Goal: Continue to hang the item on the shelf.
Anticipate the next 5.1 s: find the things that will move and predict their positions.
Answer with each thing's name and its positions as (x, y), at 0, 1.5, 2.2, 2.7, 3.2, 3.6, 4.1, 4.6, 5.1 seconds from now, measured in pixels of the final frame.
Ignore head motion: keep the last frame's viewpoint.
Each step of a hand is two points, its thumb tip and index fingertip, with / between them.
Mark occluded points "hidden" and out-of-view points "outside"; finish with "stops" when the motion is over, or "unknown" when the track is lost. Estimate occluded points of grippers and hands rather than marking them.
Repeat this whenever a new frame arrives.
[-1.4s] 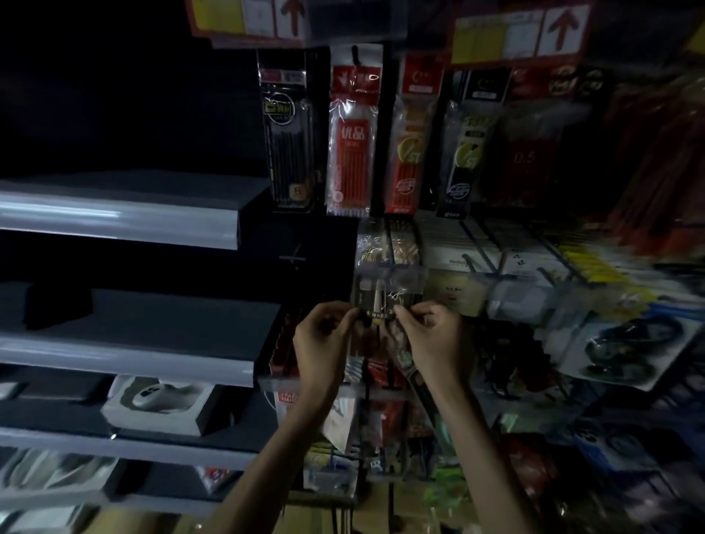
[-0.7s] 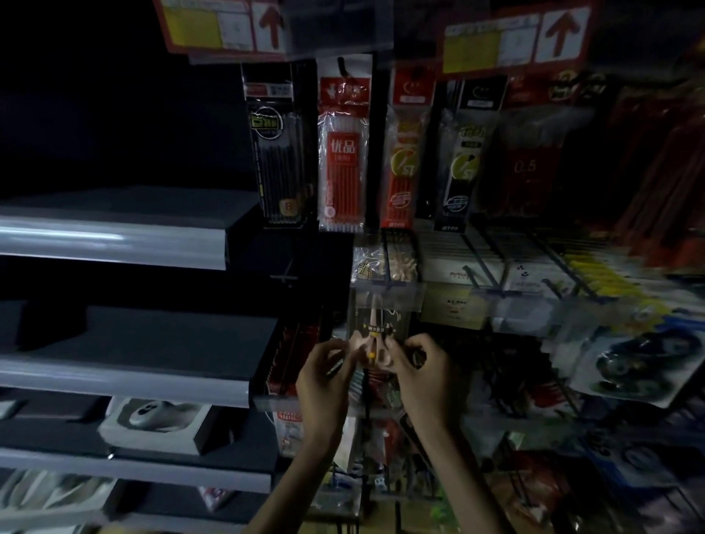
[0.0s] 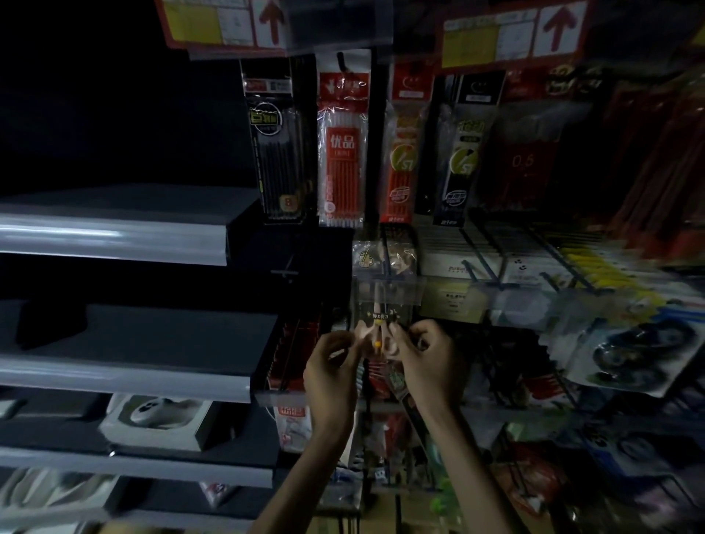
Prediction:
pink scissors pack: (379, 322) (376, 344) (376, 344) (376, 344) (376, 344) (376, 344) (376, 344) hidden hidden
blue scissors pack: (405, 402) (435, 434) (405, 436) (388, 416) (404, 394) (398, 378) (394, 349) (384, 339) (383, 332)
clear plastic price tag holder: (387, 291) (387, 291) (387, 291) (387, 291) (387, 291) (386, 284) (389, 269) (392, 269) (394, 264)
left hand: (363, 341)/(357, 337) (394, 484)/(400, 466) (379, 445)/(372, 423) (354, 379)/(358, 380) (357, 314)/(364, 306) (354, 303)/(363, 294) (350, 309)/(360, 278) (361, 316)/(364, 276) (363, 314)/(364, 274)
right hand: (397, 323)/(408, 340) (502, 380)/(478, 386) (429, 393)/(431, 384) (411, 368)/(410, 365) (423, 353)/(422, 350) (419, 334)/(417, 333) (413, 313)/(410, 310) (405, 299)/(401, 298) (403, 293)/(399, 293)

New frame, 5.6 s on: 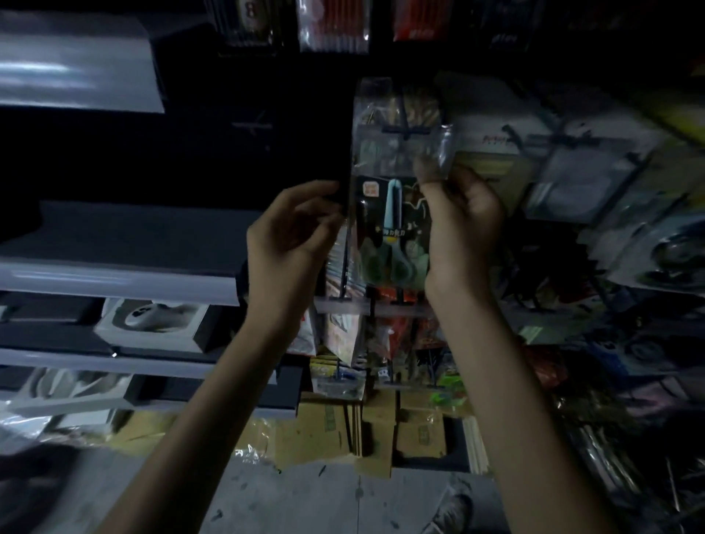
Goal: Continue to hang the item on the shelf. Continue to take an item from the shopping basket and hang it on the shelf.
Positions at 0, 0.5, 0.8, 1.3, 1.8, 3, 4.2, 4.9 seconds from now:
blue scissors pack: (394, 218) (391, 221) (389, 222) (386, 203) (387, 207) (394, 204) (388, 211) hidden
left hand: (338, 221)/(337, 192) (351, 229)/(350, 222) (353, 228)/(353, 224) (353, 204)/(351, 206) (359, 242)/(344, 235) (371, 244)/(343, 217) (314, 320)/(296, 285) outside
right hand: (423, 165)/(424, 167) (417, 176)/(439, 168) (404, 218)/(443, 202) (391, 200)/(431, 188) (399, 239)/(429, 230) (407, 238)/(428, 220) (386, 314)/(418, 267) outside

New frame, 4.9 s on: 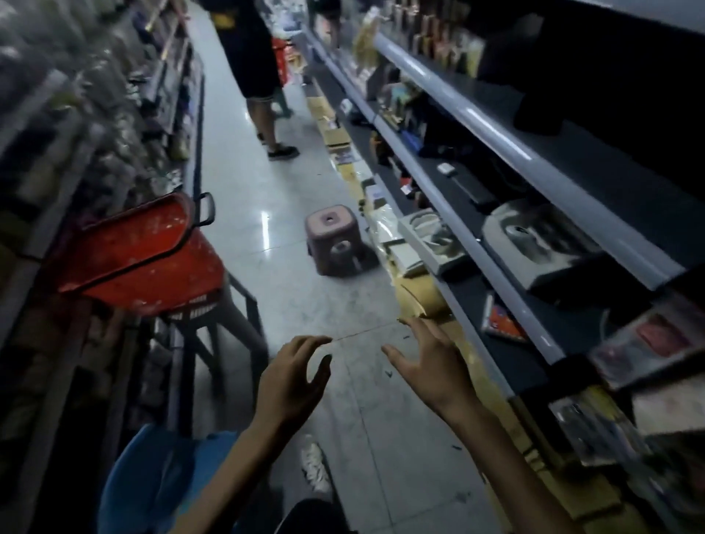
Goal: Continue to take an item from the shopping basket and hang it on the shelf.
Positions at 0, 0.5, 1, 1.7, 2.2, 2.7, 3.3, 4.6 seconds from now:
purple scissors pack: hidden hidden (145, 274) (145, 274) (145, 274) (145, 274) (138, 280) (105, 182)
left hand: (328, 359)/(330, 340) (207, 342)/(207, 330) (158, 286)/(152, 275) (150, 261)/(152, 262) (123, 261)/(125, 281) (123, 269)/(122, 286) (122, 269)/(121, 285) (121, 253)/(125, 261)
right hand: (383, 345)/(397, 319) (233, 299)/(244, 278) (185, 258)/(195, 247) (163, 240)/(173, 240) (165, 276)/(166, 272) (173, 285)/(162, 273) (176, 284)/(165, 278) (130, 211)/(136, 208)

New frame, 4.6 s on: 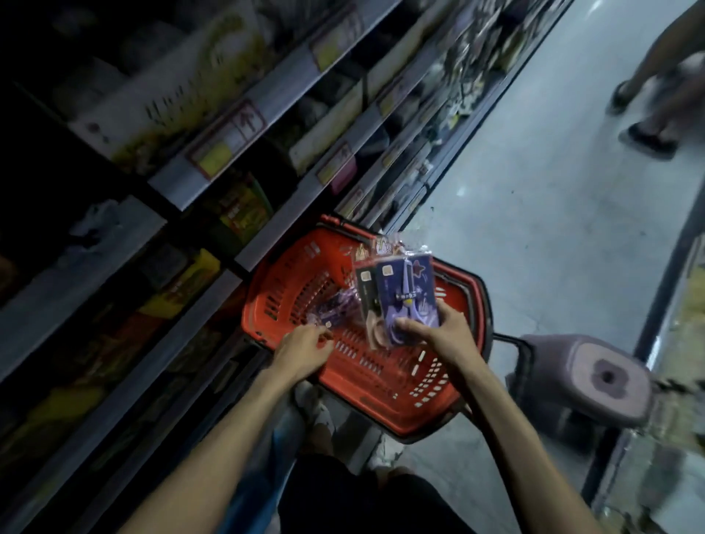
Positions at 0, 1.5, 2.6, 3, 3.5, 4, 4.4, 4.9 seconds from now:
pink scissors pack: (370, 297) outside hidden hidden hidden hidden hidden hidden
left hand: (334, 342)/(332, 341) outside unknown
right hand: (395, 326)/(407, 305) outside unknown

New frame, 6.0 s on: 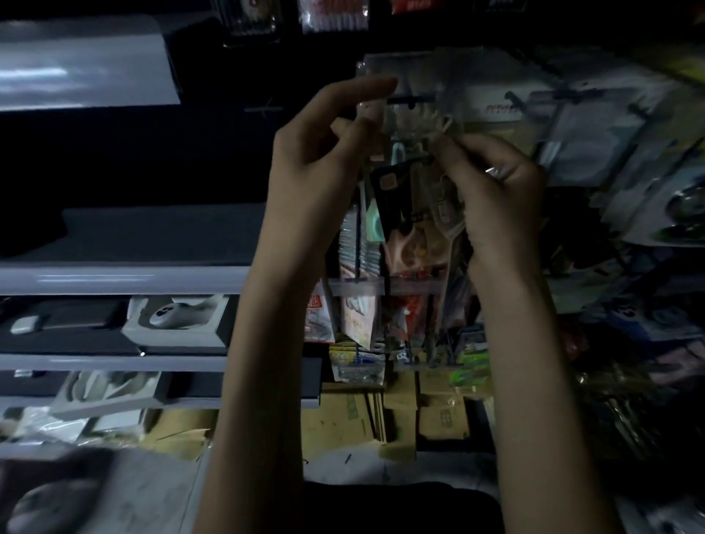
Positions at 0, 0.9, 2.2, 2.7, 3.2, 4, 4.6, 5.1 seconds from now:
pink scissors pack: (414, 204) (402, 190) (401, 196) (398, 191) (398, 187) (395, 178) (398, 181) (396, 185)
purple scissors pack: (454, 275) (430, 276) (461, 278) (430, 263) (427, 262) (434, 288) (438, 293) (413, 326)
clear plastic price tag holder: (410, 77) (410, 77) (407, 121) stops
left hand: (371, 112)/(390, 94) (381, 151)/(375, 99) (364, 229)/(364, 209) (370, 210)/(368, 208) (373, 205)/(363, 200) (379, 199)/(360, 180) (384, 216)/(360, 202) (425, 338)/(399, 297)
right hand: (441, 140)/(437, 143) (428, 133)/(424, 141) (424, 147)/(430, 159) (414, 180)/(434, 178) (412, 179)/(437, 176) (403, 184)/(442, 169) (422, 195)/(442, 188) unknown

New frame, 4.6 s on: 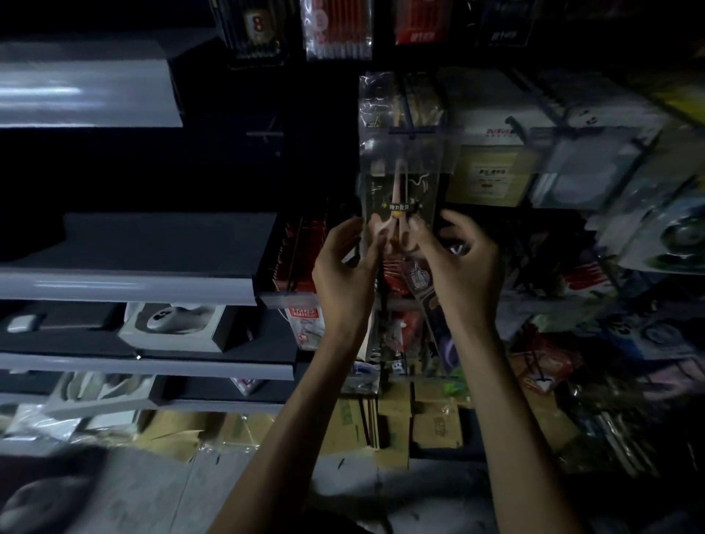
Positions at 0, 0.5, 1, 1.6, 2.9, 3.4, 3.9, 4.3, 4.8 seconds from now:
purple scissors pack: (434, 314) (408, 348) (374, 394) (416, 379) (413, 233) (401, 220) stops
clear plastic price tag holder: (409, 151) (409, 151) (409, 151) (409, 151) (414, 105) (410, 106) (409, 149) stops
left hand: (383, 235)/(359, 219) (419, 363)/(395, 319) (344, 435)/(353, 410) (372, 355)/(378, 343) (379, 196)/(381, 124) (400, 210)/(376, 118) (381, 226)/(372, 178) (373, 223)/(363, 203) (369, 234)/(362, 218)

